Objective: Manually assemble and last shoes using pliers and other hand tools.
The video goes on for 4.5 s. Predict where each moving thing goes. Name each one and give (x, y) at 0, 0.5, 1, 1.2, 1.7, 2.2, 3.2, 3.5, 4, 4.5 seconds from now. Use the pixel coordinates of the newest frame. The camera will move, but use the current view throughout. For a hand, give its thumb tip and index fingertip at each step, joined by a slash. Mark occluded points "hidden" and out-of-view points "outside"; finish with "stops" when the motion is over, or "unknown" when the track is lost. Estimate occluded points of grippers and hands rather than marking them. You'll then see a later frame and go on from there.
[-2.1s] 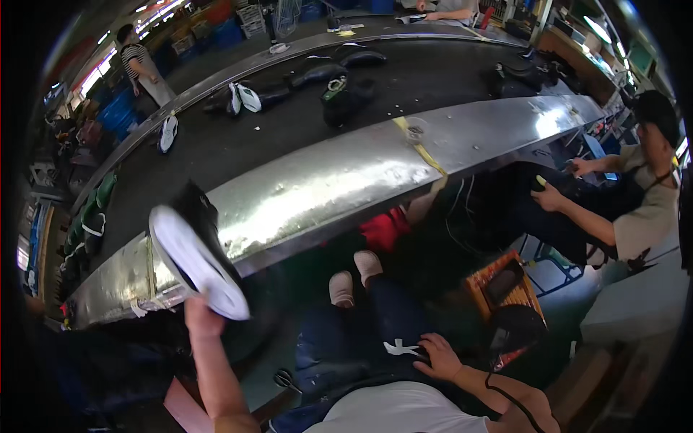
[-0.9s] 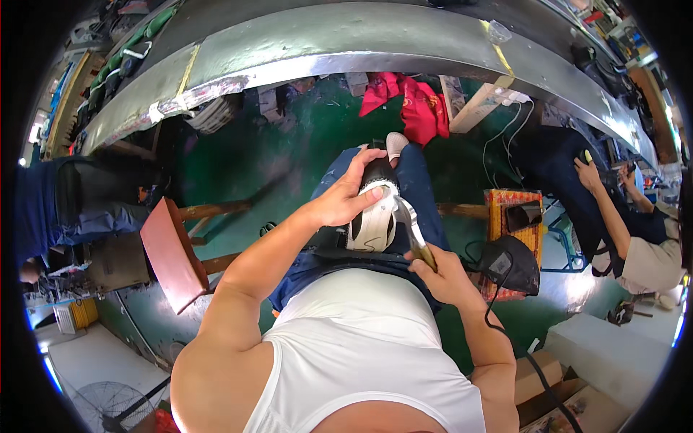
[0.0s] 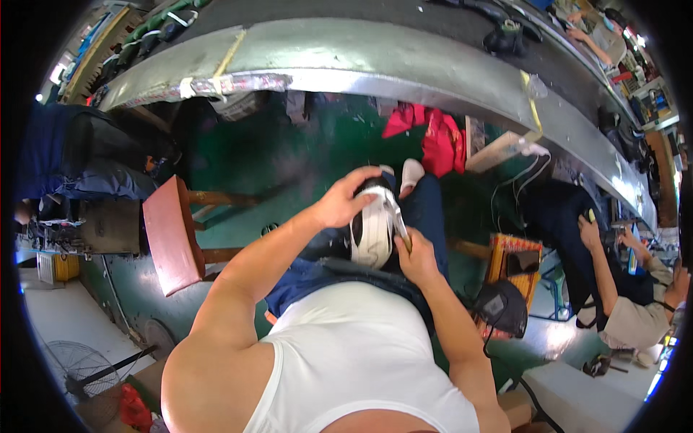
black ankle boot on a last with white insole: (372, 222) (377, 229) (378, 223) (382, 234) (374, 221) (388, 231) (395, 240) (393, 237) (422, 235) (416, 245)
metal lasting pliers: (398, 220) (409, 241) (411, 194) (413, 204) (418, 184) (426, 243) (433, 271) (421, 272) (435, 278) (429, 269)
left hand: (370, 196)/(380, 172) (386, 201)/(384, 181) (386, 191)/(386, 174) (388, 206)/(389, 188) (376, 189)/(381, 174) (398, 201)/(397, 184) (383, 237)/(379, 211) (373, 250)/(388, 216) (405, 263)/(392, 220) (400, 273)/(382, 234)
right hand: (397, 239)/(400, 232) (410, 273)/(409, 266) (400, 224)/(409, 210) (405, 236)/(412, 220) (402, 216)/(407, 203) (433, 266)/(441, 238) (425, 292)/(425, 290) (416, 297)/(417, 292) (445, 303)/(451, 280) (447, 293)/(448, 265)

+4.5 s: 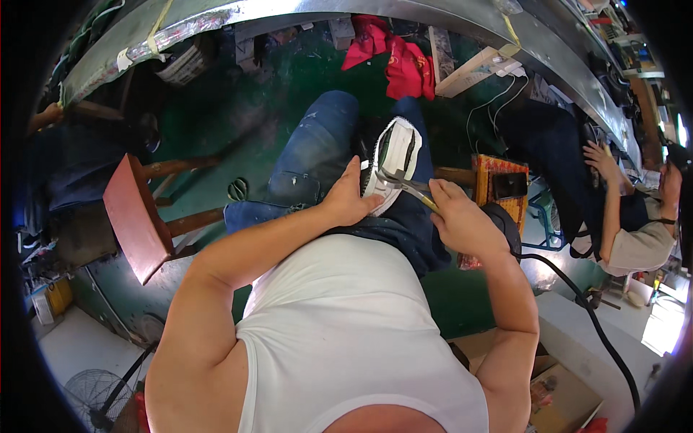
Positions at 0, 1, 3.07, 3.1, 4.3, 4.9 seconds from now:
black ankle boot on a last with white insole: (392, 165) (391, 152) (393, 153) (390, 159) (398, 152) (396, 150)
metal lasting pliers: (412, 189) (400, 179) (438, 203) (437, 203) (419, 180) (424, 184)
left hand: (379, 198)/(351, 158) (367, 149)/(363, 142) (423, 136)/(421, 84) (430, 135)/(421, 87) (382, 172)/(377, 155) (377, 173)/(375, 147)
right hand: (437, 216)/(434, 183) (418, 206)/(418, 186) (423, 224)/(424, 208) (423, 223)/(424, 209) (422, 204)/(412, 197) (437, 213)/(436, 193)

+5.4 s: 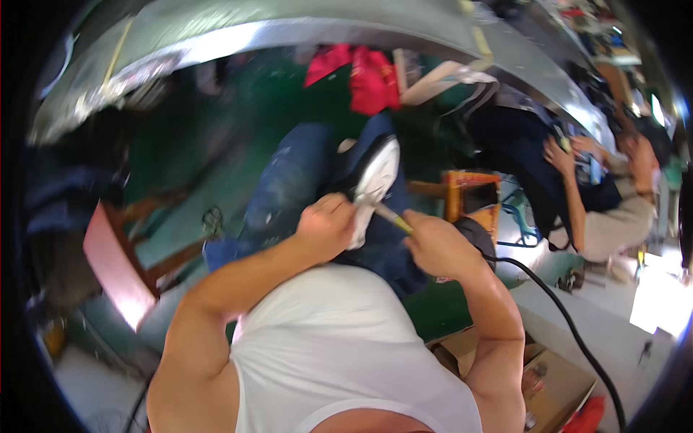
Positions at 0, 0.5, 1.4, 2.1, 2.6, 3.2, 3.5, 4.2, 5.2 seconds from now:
black ankle boot on a last with white insole: (371, 186) (337, 189) (339, 184) (352, 179) (356, 187) (352, 186) (354, 186) (349, 187) (298, 17)
metal lasting pliers: (388, 213) (350, 202) (357, 178) (366, 199) (381, 198) (368, 158) (376, 160) (374, 192) (388, 207)
left hand: (351, 216)/(351, 214) (310, 181)/(323, 175) (328, 189)/(319, 161) (336, 190)/(329, 154) (349, 197)/(355, 165) (345, 197)/(355, 166) (345, 197)/(330, 157) (346, 223)/(320, 169) (262, 7)/(317, 7)
right hand: (408, 242)/(409, 222) (367, 225)/(379, 222) (376, 198)/(380, 185) (360, 211)/(367, 210) (394, 212)/(380, 221) (385, 173)/(390, 187) (388, 178)/(391, 190) (377, 220)/(380, 221) (392, 213)/(381, 222)

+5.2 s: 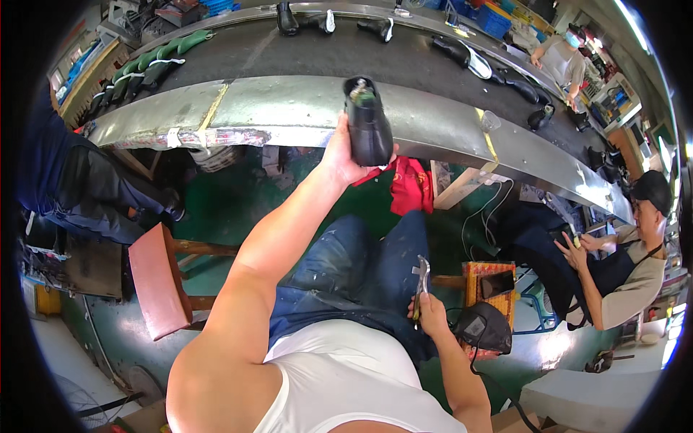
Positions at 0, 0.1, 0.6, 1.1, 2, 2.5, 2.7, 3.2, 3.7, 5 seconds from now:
black ankle boot on a last with white insole: (368, 122) (375, 123) (360, 93) (369, 82) (438, 70) (438, 70) (438, 70) (438, 70) (438, 70) hidden
metal lasting pliers: (420, 287) (419, 286) (424, 293) (415, 283) (420, 256) (421, 251) (419, 250) (406, 274) (404, 276) (394, 284)
black ankle boot on a last with white insole: (378, 29) (378, 29) (378, 29) (378, 29) (378, 29) (431, 42) (425, 40) (436, 36) (374, 262) (368, 278)
left hand: (344, 109)/(381, 116) (349, 109)/(386, 118) (319, 66)/(325, 92) (367, 94)/(357, 89) (360, 40)/(354, 40) (375, 41)/(375, 35) (368, 34)/(360, 43) (312, 57)/(321, 56) (342, 249)/(336, 230) (373, 251)/(376, 222)
right hand: (423, 292)/(413, 300) (421, 292)/(412, 301) (422, 298)/(413, 307) (418, 287)/(407, 298) (427, 259)/(411, 270) (430, 250)/(412, 262) (428, 252)/(408, 265) (412, 278)/(395, 288) (409, 279)/(393, 288) (390, 309)/(385, 300)

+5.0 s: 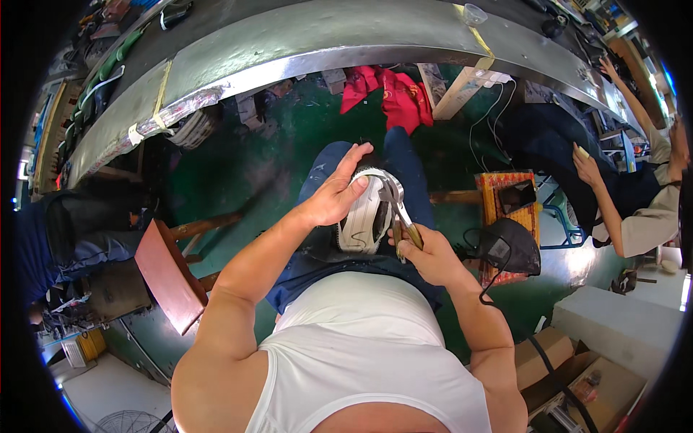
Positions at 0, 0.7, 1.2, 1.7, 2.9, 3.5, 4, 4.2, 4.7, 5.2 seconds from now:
metal lasting pliers: (400, 213) (395, 201) (409, 196) (451, 207) (428, 179) (423, 219) (425, 203) (424, 207) (429, 221) (427, 196)
black ankle boot on a last with white insole: (366, 212) (367, 206) (378, 201) (382, 168) (394, 205) (397, 200) (399, 202) (398, 199) (405, 190) (403, 190)
left hand: (366, 180)/(365, 145) (373, 164)/(377, 151) (373, 206)/(359, 173) (357, 186)/(360, 137) (379, 209)/(388, 173) (383, 219)/(383, 214) (381, 188)/(385, 178) (382, 194)/(379, 179) (406, 209)/(387, 165) (401, 202)/(379, 163)
right hand: (400, 243)/(394, 233) (404, 225)/(409, 222) (408, 212)/(413, 229) (448, 213)/(440, 219) (427, 208)/(428, 207) (440, 242)/(439, 222) (445, 224)/(457, 215) (446, 216)/(449, 208) (438, 232)/(436, 217) (426, 214)/(427, 220)

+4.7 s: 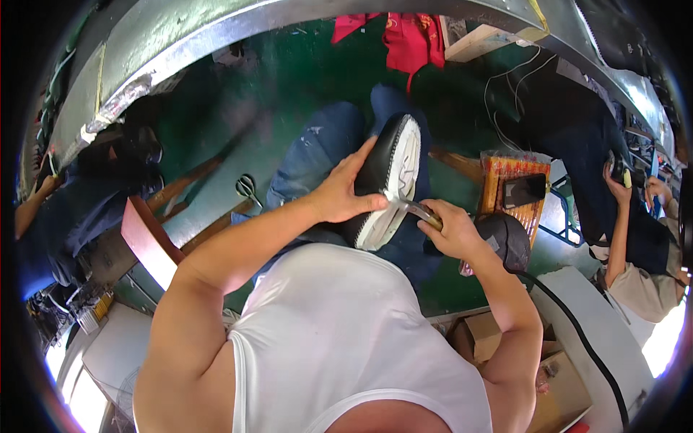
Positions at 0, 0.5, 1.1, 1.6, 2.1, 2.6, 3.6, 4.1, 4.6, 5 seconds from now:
metal lasting pliers: (415, 210) (416, 183) (430, 171) (412, 146) (397, 160) (400, 187) (443, 208) (402, 211) (382, 200) (382, 198)
black ankle boot on a last with white insole: (388, 182) (387, 178) (381, 178) (379, 179) (383, 175) (379, 175) (385, 171) (376, 177) (364, 187) (368, 170)
left hand: (386, 204)/(373, 137) (383, 188)/(361, 136) (377, 176)/(386, 142) (377, 184)/(389, 148) (385, 178)/(356, 137) (365, 212)/(349, 160) (360, 227)/(355, 162) (368, 226)/(351, 170) (344, 177)/(366, 162) (334, 156)/(345, 152)
right hand: (423, 225)/(424, 206) (411, 206)/(413, 209) (434, 184)/(423, 193) (418, 160)/(431, 181) (408, 190)/(423, 192) (410, 210)/(426, 210) (439, 218)/(425, 220) (419, 241)/(423, 210) (404, 225)/(411, 214) (399, 223)/(402, 204)

